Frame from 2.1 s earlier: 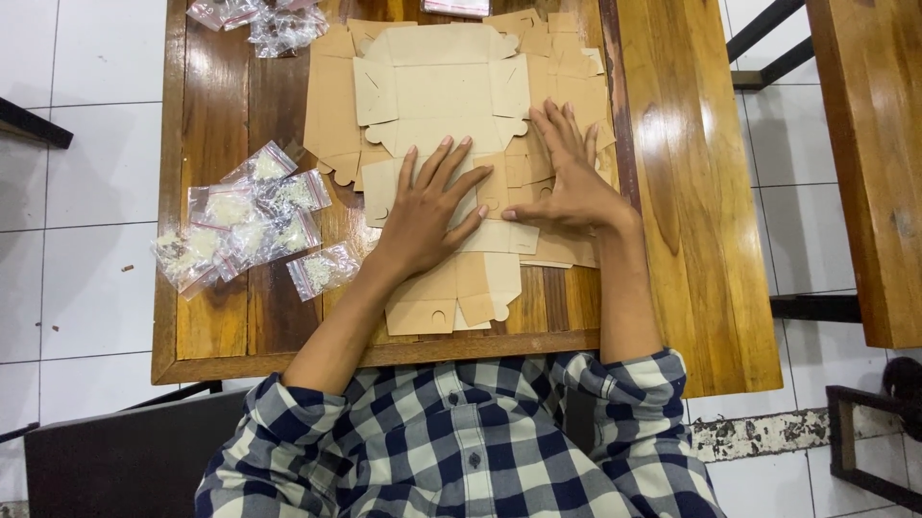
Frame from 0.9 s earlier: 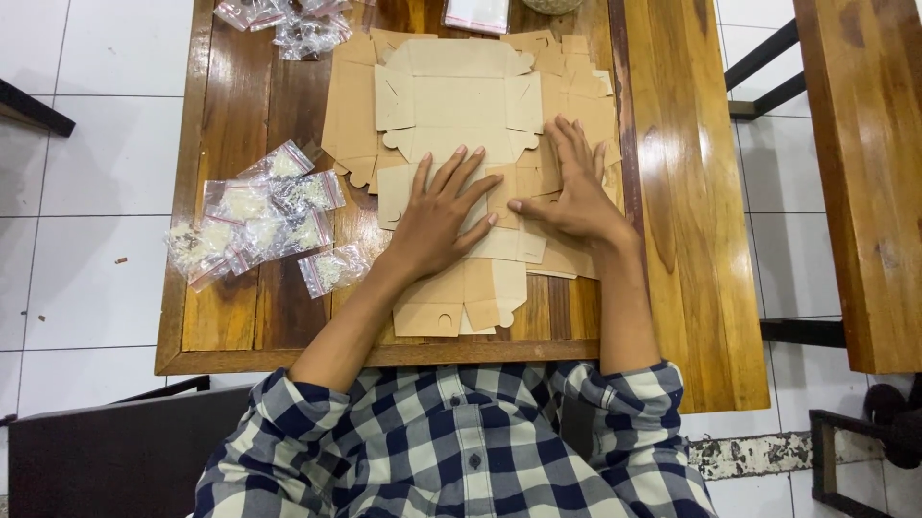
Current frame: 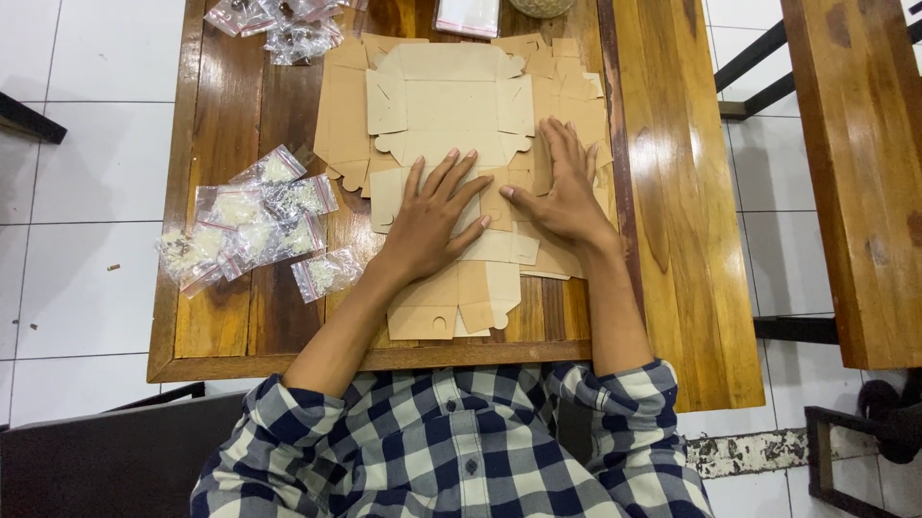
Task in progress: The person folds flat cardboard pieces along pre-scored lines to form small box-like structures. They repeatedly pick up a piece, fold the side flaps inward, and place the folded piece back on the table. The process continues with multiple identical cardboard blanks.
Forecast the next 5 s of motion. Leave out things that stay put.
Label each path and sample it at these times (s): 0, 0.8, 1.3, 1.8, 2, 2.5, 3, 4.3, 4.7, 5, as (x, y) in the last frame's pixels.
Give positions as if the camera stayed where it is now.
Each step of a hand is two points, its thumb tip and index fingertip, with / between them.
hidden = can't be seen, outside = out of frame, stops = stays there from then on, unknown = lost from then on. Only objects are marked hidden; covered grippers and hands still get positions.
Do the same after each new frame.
left hand: (488, 219)/(491, 180) (488, 219)/(491, 181) (488, 219)/(492, 180) (488, 219)/(491, 181) (488, 220)/(491, 181) (488, 219)/(491, 180) (488, 219)/(491, 180) (488, 220)/(491, 180) (485, 219)/(490, 181) (423, 160)/(431, 139)
right hand: (499, 197)/(538, 124) (499, 211)/(537, 122) (499, 228)/(534, 123) (499, 175)/(539, 122) (501, 173)/(538, 125) (499, 217)/(534, 127) (500, 235)/(532, 125) (499, 198)/(539, 124) (499, 222)/(528, 127) (496, 227)/(518, 133)

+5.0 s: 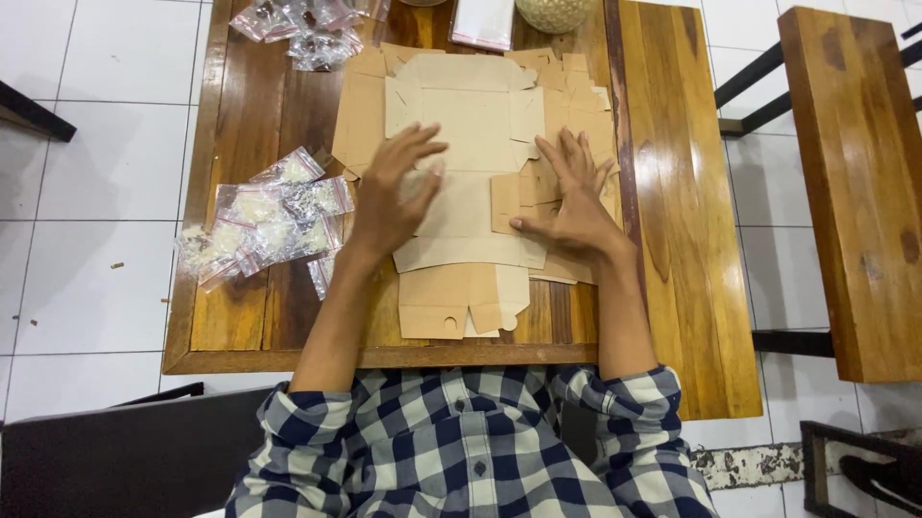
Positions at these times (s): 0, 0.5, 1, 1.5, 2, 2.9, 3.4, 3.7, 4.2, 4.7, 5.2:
left hand: (441, 165)/(451, 145) (395, 180)/(390, 176) (423, 198)/(428, 183) (412, 184)/(413, 163) (417, 213)/(417, 172) (416, 225)/(419, 169) (416, 197)/(413, 164) (411, 187)/(412, 164) (417, 221)/(418, 177) (414, 228)/(418, 181) (413, 192)/(417, 166)
right hand: (508, 232)/(533, 142) (509, 189)/(515, 142) (500, 186)/(467, 149) (442, 206)/(464, 147) stops

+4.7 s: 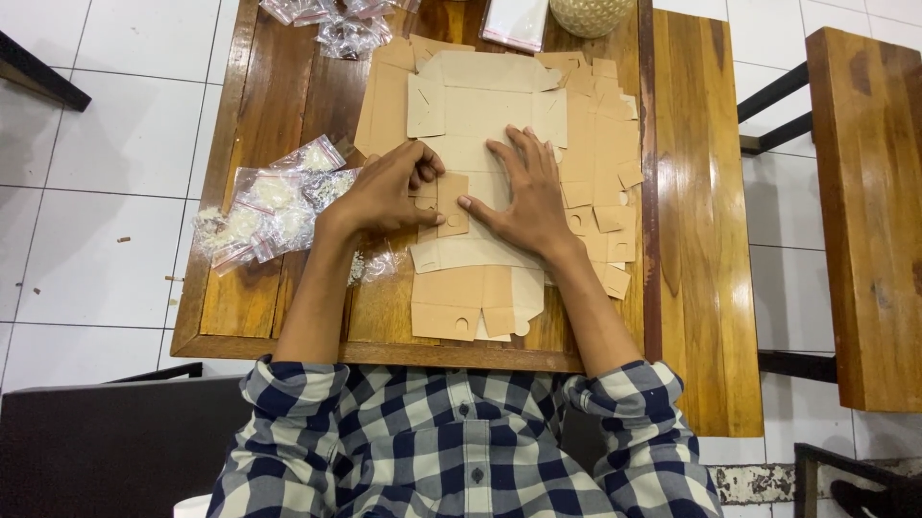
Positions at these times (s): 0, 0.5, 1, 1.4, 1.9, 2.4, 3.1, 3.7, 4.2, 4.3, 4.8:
flat cardboard box blank, cream on one side and brown on the other: (484, 163) (484, 163) (485, 163) (485, 162) (484, 163) (487, 163) (492, 155) (503, 111) (485, 191) (481, 196) (475, 200)
left hand: (429, 225)/(436, 177) (431, 188)/(437, 162) (431, 210)/(440, 169) (432, 231)/(440, 170) (434, 197)/(439, 163) (430, 191)/(441, 167) (421, 201)/(439, 168) (429, 138)/(432, 103) (428, 150)/(429, 130) (432, 153)/(433, 135) (422, 161)/(404, 112)
right hand: (460, 203)/(486, 146) (460, 202)/(486, 146) (460, 200)/(486, 145) (460, 200)/(486, 146) (486, 177)/(491, 152) (559, 196)/(525, 159) (547, 197)/(550, 168) (558, 151)/(564, 130) (552, 164)/(546, 157) (541, 174)/(540, 167) (543, 168)/(542, 165)

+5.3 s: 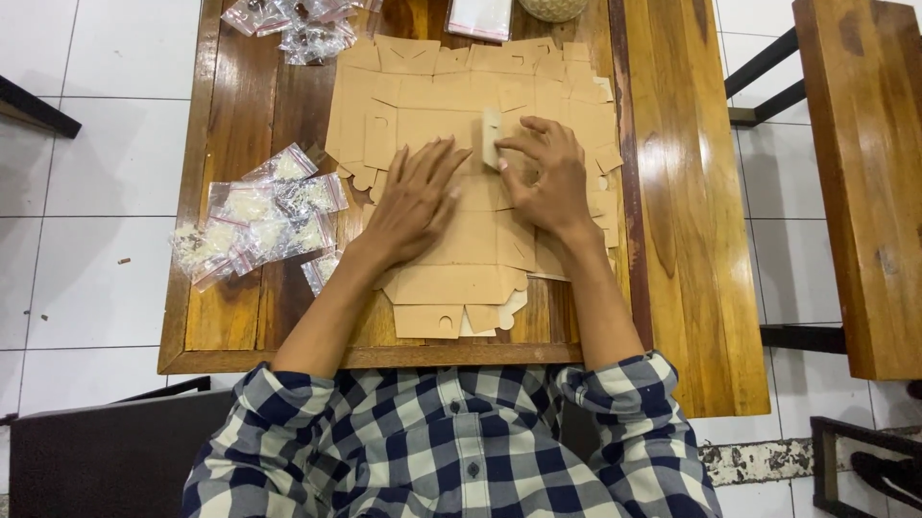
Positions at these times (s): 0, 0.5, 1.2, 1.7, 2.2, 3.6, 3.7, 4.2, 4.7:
flat cardboard box blank, cream on one side and brown on the other: (448, 204) (444, 216) (440, 232) stops
left hand: (453, 196)/(473, 154) (472, 214)/(474, 184) (473, 211)/(480, 175) stops
right hand: (504, 166)/(498, 147) (503, 170)/(507, 135) (484, 207)/(504, 119) (484, 172)/(513, 117) (491, 151)/(511, 123) (487, 161)/(518, 112) (489, 156)/(518, 113) (489, 158)/(510, 115) (490, 194)/(512, 109)

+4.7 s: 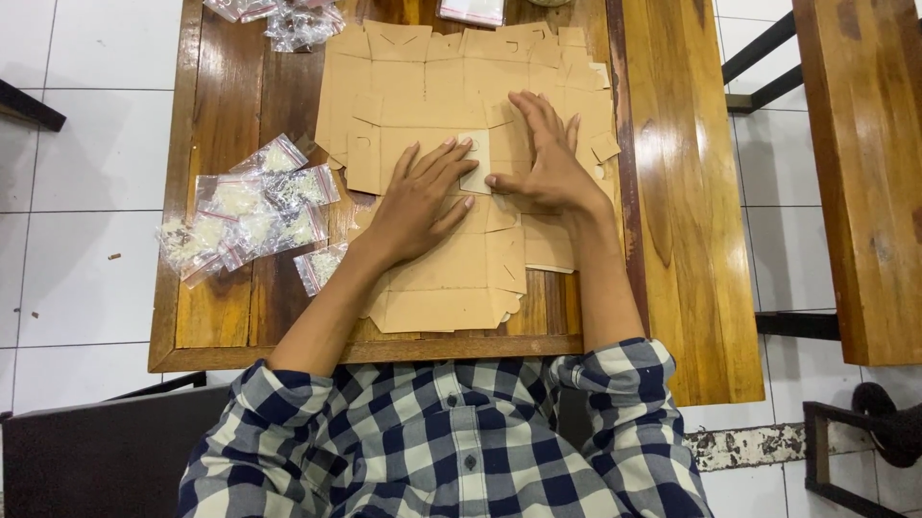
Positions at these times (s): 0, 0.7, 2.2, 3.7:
flat cardboard box blank, cream on one side and brown on the other: (435, 223) (437, 224) (435, 222) (454, 242)
left hand: (472, 199)/(476, 165) (470, 199)/(475, 167) (349, 152)/(344, 130) (406, 170)/(399, 143)
right hand: (486, 183)/(509, 95) (486, 156)/(512, 96) (481, 185)/(475, 123) (427, 189)/(415, 177)

